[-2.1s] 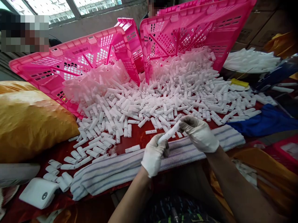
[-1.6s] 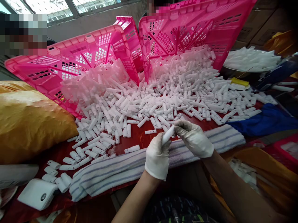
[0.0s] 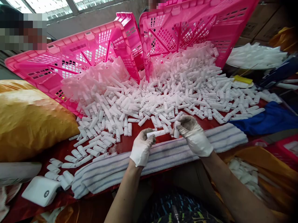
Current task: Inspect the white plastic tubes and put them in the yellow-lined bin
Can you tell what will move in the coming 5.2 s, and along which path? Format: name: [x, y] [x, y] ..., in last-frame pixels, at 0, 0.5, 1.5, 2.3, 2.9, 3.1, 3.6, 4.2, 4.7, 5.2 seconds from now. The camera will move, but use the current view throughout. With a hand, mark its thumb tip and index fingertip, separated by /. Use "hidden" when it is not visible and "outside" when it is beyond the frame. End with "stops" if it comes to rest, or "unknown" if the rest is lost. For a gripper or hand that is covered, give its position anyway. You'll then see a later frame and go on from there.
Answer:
white plastic tube: [156, 134] [163, 138] [236, 161] hidden hidden hidden hidden hidden hidden hidden
white plastic tube: hidden hidden hidden [172, 128] [185, 136] hidden hidden hidden hidden hidden
white plastic tube: hidden hidden hidden hidden hidden hidden [143, 126] [166, 137] [172, 136] hidden
left hand: [155, 134]/[152, 131] [164, 137]/[160, 134] [177, 134]/[180, 130] [171, 130]/[169, 128] [175, 135]/[179, 140] [146, 123]/[144, 117] [146, 122]/[145, 121] [171, 133]/[168, 140] [170, 136]/[174, 144] [150, 121]/[146, 120]
right hand: [176, 125]/[180, 121] [169, 130]/[172, 131] [230, 137]/[230, 140] [189, 115]/[195, 113] [195, 126]/[191, 127] unknown

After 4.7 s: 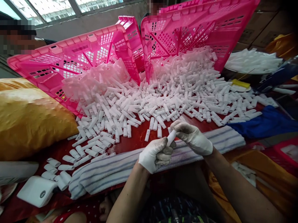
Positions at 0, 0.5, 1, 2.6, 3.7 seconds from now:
left hand: [169, 137]/[173, 145] [149, 122]/[145, 121] [151, 126]/[147, 121] [137, 123]/[140, 120] [162, 136]/[159, 132]
right hand: [172, 135]/[173, 133] [215, 137]/[218, 139] [174, 124]/[174, 124] unknown

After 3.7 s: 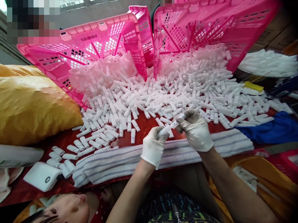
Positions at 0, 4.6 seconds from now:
left hand: [168, 133]/[165, 129] [146, 132]/[145, 128]
right hand: [176, 119]/[184, 116] [172, 134]/[170, 130]

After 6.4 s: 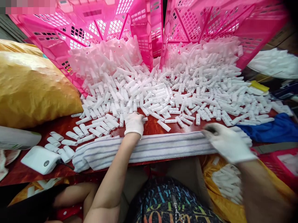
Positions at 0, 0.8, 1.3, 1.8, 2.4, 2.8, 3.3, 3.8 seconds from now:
left hand: [144, 119]/[145, 118] [175, 134]/[173, 136] [173, 130]/[173, 136] [140, 116]/[134, 111] [144, 123]/[138, 118] [134, 114]/[128, 107] [172, 130]/[169, 125] [176, 128]/[175, 137]

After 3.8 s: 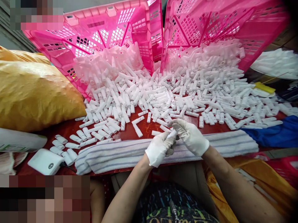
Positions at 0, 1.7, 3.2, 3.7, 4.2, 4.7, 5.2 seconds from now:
white plastic tube: hidden hidden [170, 132] [178, 139] hidden hidden hidden
white plastic tube: hidden hidden hidden hidden [138, 126] [161, 130] [173, 132]
right hand: [175, 124]/[170, 126] [183, 132]/[179, 127] [173, 126]/[173, 125] [182, 134]/[180, 134] [186, 118]/[184, 117] [176, 116]/[176, 113] [178, 123]/[174, 123]

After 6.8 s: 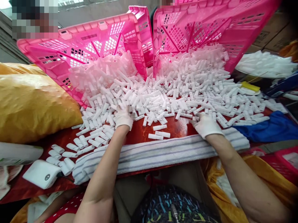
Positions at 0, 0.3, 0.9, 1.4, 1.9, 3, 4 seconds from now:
white plastic tube: hidden hidden hidden [153, 127] [165, 131] hidden hidden
left hand: [133, 113]/[129, 106] [139, 124]/[141, 116] [144, 128]/[143, 125] [154, 129]/[153, 125] [166, 135]/[167, 138] [158, 139]/[156, 135] [156, 137]/[154, 133]
right hand: [193, 121]/[196, 116] [189, 123]/[188, 117] [190, 121]/[198, 120] [176, 117]/[182, 119] [170, 122]/[170, 123] [182, 133]/[184, 133] [156, 126]/[159, 128]

